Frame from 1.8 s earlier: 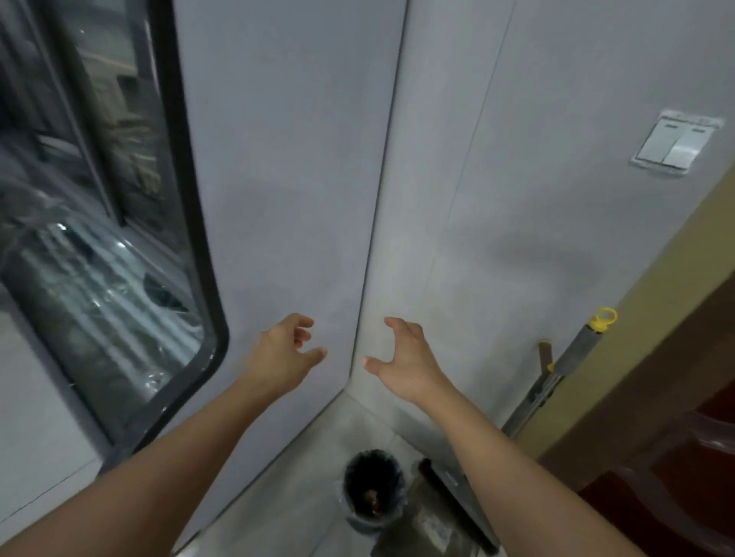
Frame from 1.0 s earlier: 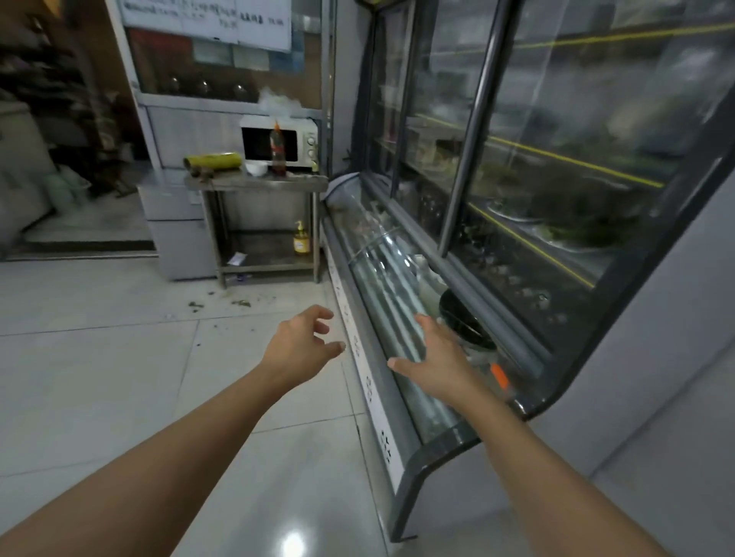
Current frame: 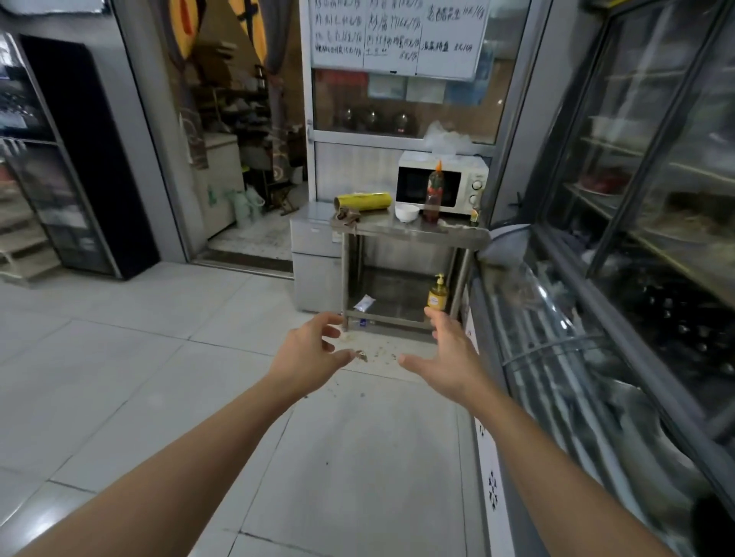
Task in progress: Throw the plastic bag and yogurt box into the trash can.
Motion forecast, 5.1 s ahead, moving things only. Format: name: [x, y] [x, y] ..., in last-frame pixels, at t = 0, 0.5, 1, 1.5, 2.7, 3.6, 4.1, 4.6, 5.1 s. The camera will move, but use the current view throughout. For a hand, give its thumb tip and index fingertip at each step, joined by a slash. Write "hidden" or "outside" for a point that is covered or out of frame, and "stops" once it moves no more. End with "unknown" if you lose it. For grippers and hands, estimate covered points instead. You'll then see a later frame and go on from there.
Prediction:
crumpled stained white scrap: [457, 225] [457, 225] [457, 225] [457, 225] [457, 225] [445, 227] [440, 208] [408, 180] [391, 171]
left hand: [356, 349]/[346, 319] [349, 243]/[344, 225] [371, 209]/[368, 196] [392, 193]/[387, 184] [432, 199]/[431, 194] [432, 205]/[431, 200] [416, 196]/[415, 190] [378, 182]/[377, 176] [365, 177]/[363, 172]
right hand: [395, 354]/[425, 303] [380, 255]/[406, 226] [391, 213]/[410, 193] [411, 194]/[423, 182] [449, 212]/[461, 210] [451, 232]/[449, 229] [445, 213]/[443, 211] [415, 185]/[412, 185] [399, 177]/[396, 175]

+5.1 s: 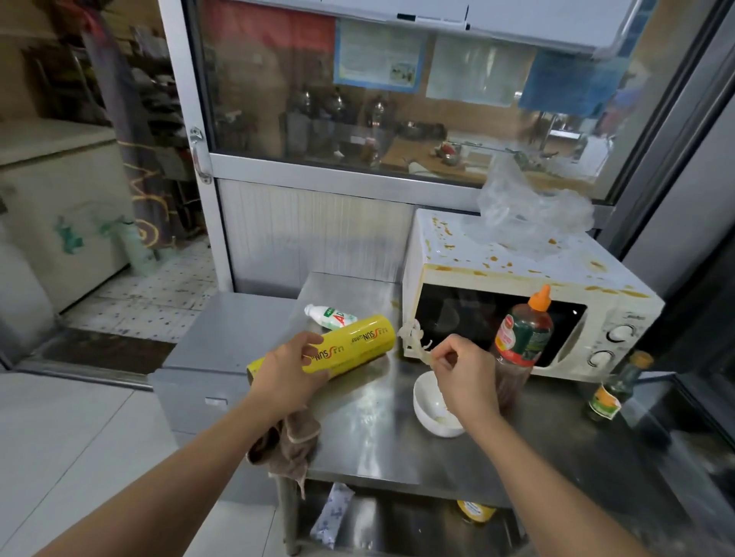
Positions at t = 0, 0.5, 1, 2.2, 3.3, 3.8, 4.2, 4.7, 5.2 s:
white and green AD yogurt bottle: [331, 317] [331, 317] [340, 319] [354, 254] [456, 195] [455, 206] [456, 208] [461, 193] [477, 193]
crumpled stained white scrap: [415, 339] [384, 289] [366, 274] [376, 225] [561, 105] [526, 183] [532, 188] stops
left hand: [329, 371]/[323, 340] [326, 323]/[321, 295] [333, 315]/[338, 289] [347, 260]/[346, 241] [460, 206]/[450, 182] [463, 215]/[450, 192] [461, 218]/[449, 194] [466, 201]/[452, 184] [483, 200]/[469, 185]
right hand: [443, 363]/[435, 363] [395, 307]/[396, 306] [376, 292]/[372, 288] [392, 246]/[386, 242] [562, 130]/[563, 125] [536, 189]/[539, 203] [518, 225]/[551, 178] [562, 187]/[595, 197] [547, 209]/[569, 184]

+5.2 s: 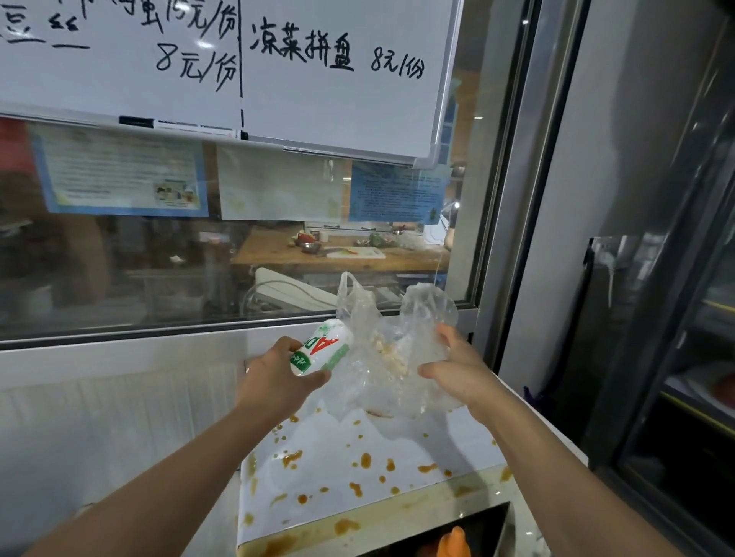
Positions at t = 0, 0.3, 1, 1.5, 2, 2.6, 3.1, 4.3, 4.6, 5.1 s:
clear plastic bag: [390, 350] [386, 338] [380, 328] [385, 330] [394, 326] [384, 332] [392, 333] [450, 327] [462, 404] outside
white and green AD yogurt bottle: [318, 349] [322, 351] [303, 356] [313, 354] [316, 363] [321, 369] [331, 354] [328, 375] [300, 446] outside
left hand: [327, 369]/[303, 343] [329, 371]/[305, 344] [310, 377]/[288, 349] [319, 375]/[294, 344] [325, 387]/[294, 355] [329, 392]/[300, 357] [339, 378]/[309, 347] [334, 407]/[300, 364] [303, 497]/[274, 420] outside
right hand: [417, 368]/[433, 321] [356, 374]/[408, 305] [348, 368]/[374, 347] [383, 342]/[389, 337] [397, 334]/[407, 337] [387, 344]/[396, 345] [405, 336]/[407, 338] [472, 355]/[471, 353] [501, 461]/[498, 462] unknown

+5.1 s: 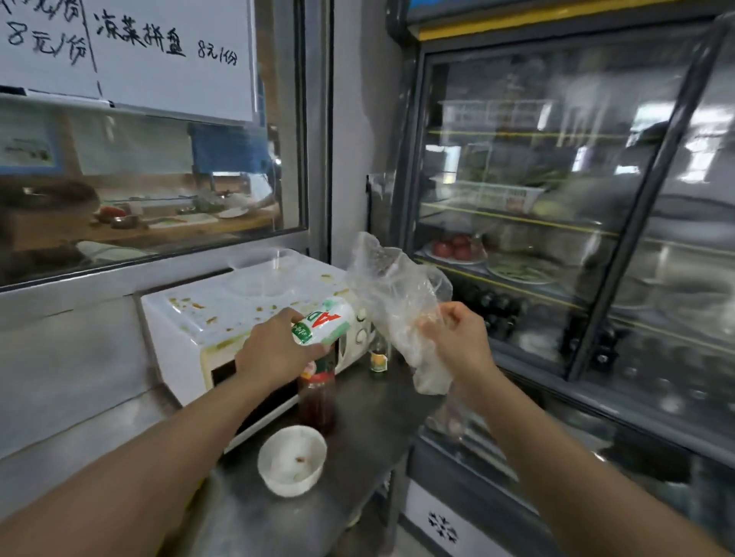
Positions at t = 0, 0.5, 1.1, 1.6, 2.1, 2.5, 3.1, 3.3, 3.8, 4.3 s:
clear plastic bag: [400, 304] outside outside hidden hidden hidden hidden hidden hidden hidden
white and green AD yogurt bottle: [322, 324] [616, 433] outside outside hidden hidden hidden hidden hidden hidden
left hand: [328, 344]/[302, 314] [617, 464]/[571, 412] outside outside unknown
right hand: [419, 317]/[426, 313] outside unknown

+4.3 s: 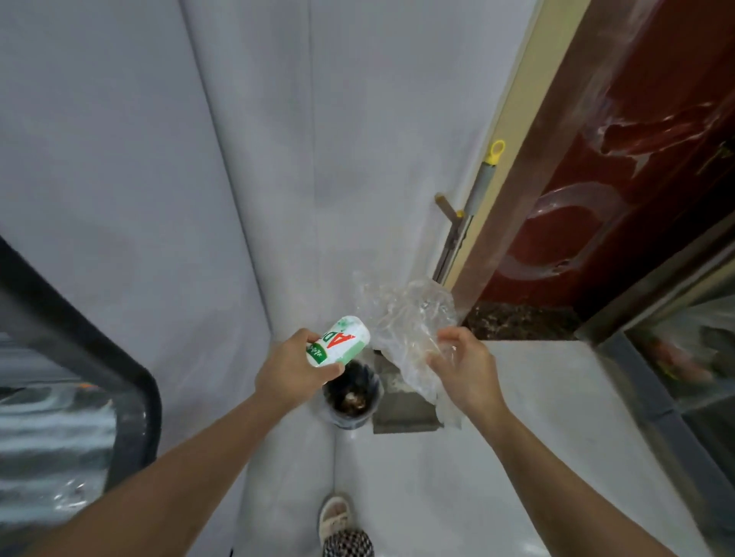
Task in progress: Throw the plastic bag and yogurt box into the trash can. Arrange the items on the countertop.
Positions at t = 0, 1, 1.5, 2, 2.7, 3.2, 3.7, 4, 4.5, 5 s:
clear plastic bag: [408, 331] [358, 340] [353, 382] [350, 393] [360, 403] stops
white and green AD yogurt bottle: [336, 342] [322, 341] [323, 379] [323, 388] [356, 381] [355, 388] [350, 393] stops
left hand: [341, 364]/[322, 341] [330, 346]/[312, 343] [331, 382]/[315, 379] [329, 393]/[316, 386] [359, 387]/[345, 379] [357, 396]/[344, 383] [352, 357]/[337, 343] [337, 335]/[320, 317] [323, 303]/[293, 280] [304, 357]/[239, 343]
right hand: [427, 354]/[434, 333] [370, 345]/[370, 337] [362, 385]/[361, 378] [350, 397]/[352, 386] [372, 377]/[374, 364] [371, 380]/[374, 367] [365, 351]/[369, 335] [359, 324]/[361, 301] [357, 292]/[354, 257] [339, 336]/[312, 276]

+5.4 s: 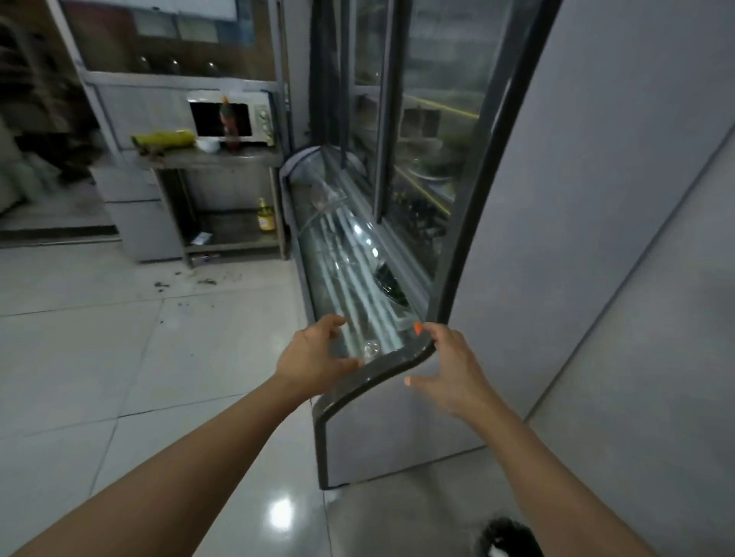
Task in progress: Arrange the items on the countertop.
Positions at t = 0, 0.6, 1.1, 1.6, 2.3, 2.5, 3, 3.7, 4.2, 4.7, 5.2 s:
left hand: [363, 359]/[344, 317] [75, 295]/[58, 261] [56, 234]/[37, 211] [113, 168]/[93, 154] [127, 130]/[117, 117] [135, 125]/[125, 114] [152, 112]/[142, 104] [149, 108]/[142, 102] [139, 123]/[132, 118] [140, 140]/[130, 136] [143, 138]/[136, 135]
right hand: [402, 379]/[421, 324] [117, 294]/[155, 237] [93, 231]/[121, 190] [138, 170]/[154, 142] [146, 133]/[163, 114] [150, 126]/[165, 109] [169, 114]/[181, 101] [166, 107]/[176, 97] [155, 118]/[161, 111] [150, 145]/[154, 143] [156, 139]/[155, 135]

